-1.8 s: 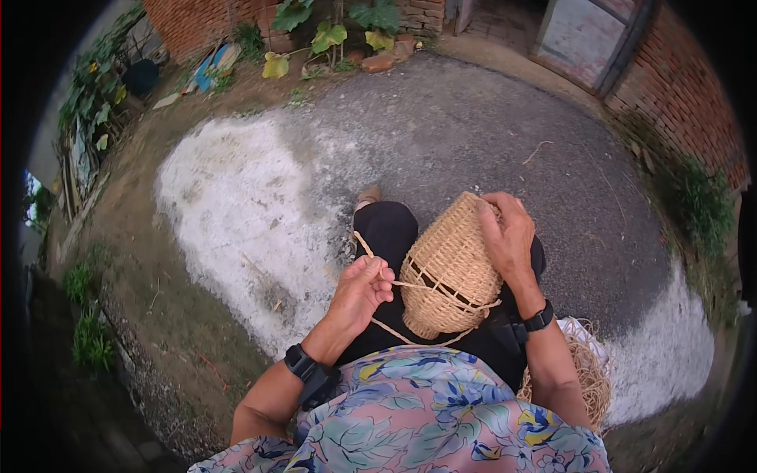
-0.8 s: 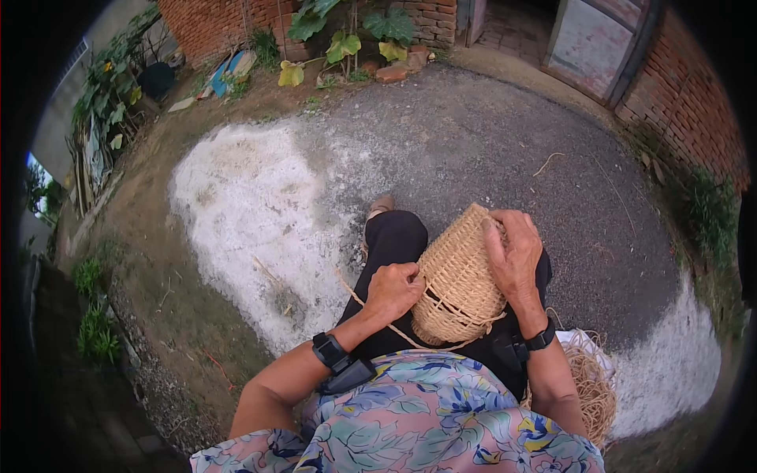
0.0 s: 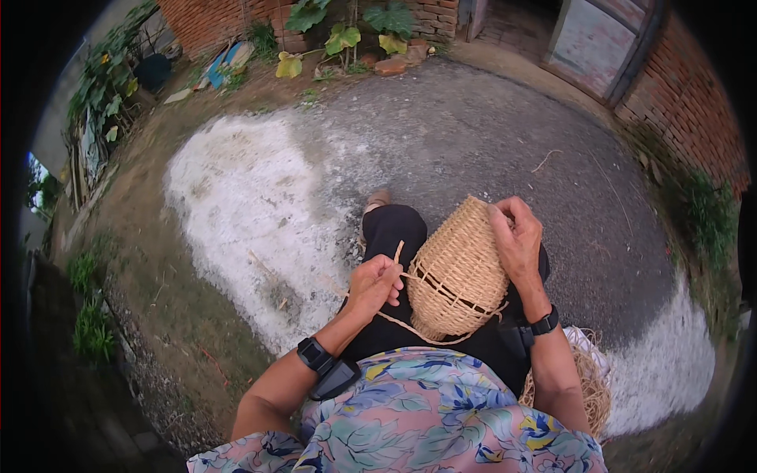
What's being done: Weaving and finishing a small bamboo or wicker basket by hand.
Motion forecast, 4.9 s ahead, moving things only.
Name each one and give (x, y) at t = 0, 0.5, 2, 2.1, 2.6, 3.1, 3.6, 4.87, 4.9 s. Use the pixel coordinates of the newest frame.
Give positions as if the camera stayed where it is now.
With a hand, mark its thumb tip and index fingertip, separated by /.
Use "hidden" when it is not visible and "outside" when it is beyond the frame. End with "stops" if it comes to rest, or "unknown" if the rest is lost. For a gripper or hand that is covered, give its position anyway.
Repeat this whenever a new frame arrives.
woven wicker basket: (457, 271) (458, 271) (465, 262) (463, 262) (460, 263) (461, 263) (451, 237) (453, 265) (455, 260)
twisted straw weaving strand: (396, 267) (417, 259) (440, 275) (442, 275) (427, 273) (425, 266) (392, 232) (471, 351) (471, 351)
left hand: (402, 264)/(400, 273) (417, 260)/(416, 263) (438, 274)/(433, 278) (439, 274)/(435, 278) (425, 271)/(423, 276) (420, 265)/(417, 267) (392, 228)/(389, 230) (421, 223)/(421, 207) (422, 218)/(423, 204)
right hand: (493, 210)/(498, 214) (504, 222)/(508, 223) (508, 202)/(507, 208) (494, 201)/(497, 204) (489, 204)/(490, 203) (492, 205)/(493, 203) (540, 195)/(532, 190) (485, 218)/(482, 214) (486, 213)/(484, 208)

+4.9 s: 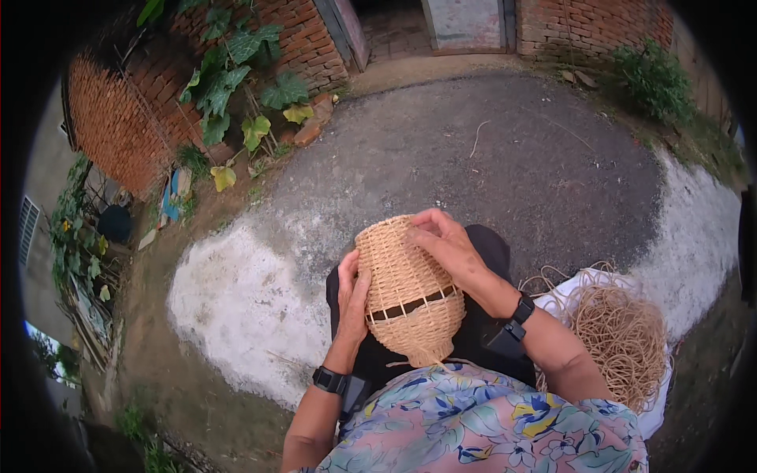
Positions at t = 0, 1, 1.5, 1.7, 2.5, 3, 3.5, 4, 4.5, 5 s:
twisted straw weaving strand: (459, 361) (328, 312) (340, 301) (341, 299) (385, 346) (351, 312) (342, 310) (336, 309) (333, 312) (345, 326)
left hand: (362, 270)/(363, 255) (345, 302)/(348, 296) (383, 310)/(386, 306) (387, 315)/(384, 316) (392, 317)/(388, 321) (352, 317)/(350, 324) (345, 316)/(353, 329) (336, 314)/(345, 324) (334, 317)/(342, 320) (338, 334)/(342, 332)
right hand: (412, 236)/(412, 231) (412, 318)/(391, 309) (392, 218)/(401, 227) (402, 225)/(412, 232) (385, 234)/(398, 228) (381, 235)/(393, 228) (459, 308)/(450, 305) (460, 314)/(438, 308) (383, 227)/(399, 225) (406, 233)/(411, 226)

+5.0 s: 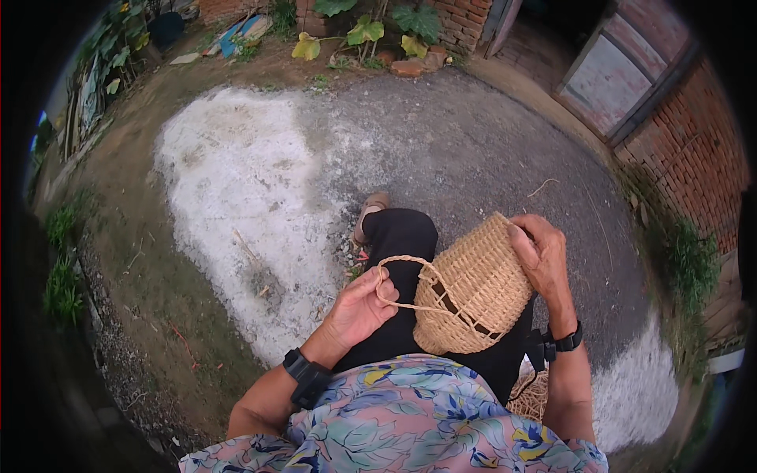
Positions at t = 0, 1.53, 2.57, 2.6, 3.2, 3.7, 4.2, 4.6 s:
twisted straw weaving strand: (383, 270) (415, 291) (413, 278) (415, 279) (421, 272) (421, 275) (404, 276) (430, 284)
left hand: (375, 274)/(382, 275) (414, 291)/(405, 295) (406, 277)/(409, 283) (410, 279)/(413, 284) (418, 275)/(419, 279) (419, 277)/(418, 279) (423, 280)/(424, 284) (453, 300)/(446, 307)

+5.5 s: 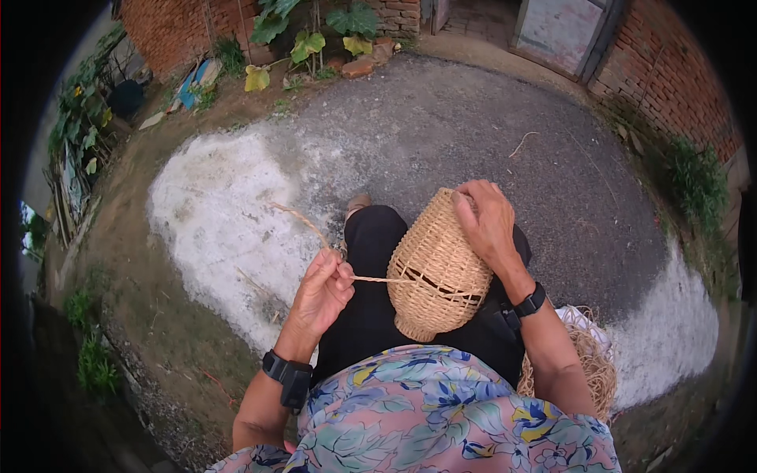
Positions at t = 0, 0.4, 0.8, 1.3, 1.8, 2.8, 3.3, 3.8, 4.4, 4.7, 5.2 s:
twisted straw weaving strand: (335, 259) (347, 263) (374, 257) (401, 269) (404, 271) (424, 288) (421, 286) (418, 287) (369, 261) (350, 268) (366, 265)
left hand: (332, 257)/(335, 258) (341, 264)/(351, 267) (367, 261)/(380, 263) (400, 267)/(401, 272) (404, 274)/(400, 274) (423, 281)/(418, 289) (417, 281)/(410, 285) (413, 282)/(408, 285) (360, 263)/(364, 263) (348, 262)/(351, 266) (366, 266)/(379, 265)
right hand: (459, 198)/(462, 196) (467, 200)/(467, 196) (471, 199)/(471, 196) (475, 203)/(473, 199) (476, 209)/(475, 202) (455, 199)/(462, 196) (458, 199)/(462, 196) (459, 201)/(461, 197) (459, 201)/(462, 199) (470, 205)/(470, 202) (493, 218)/(491, 213)

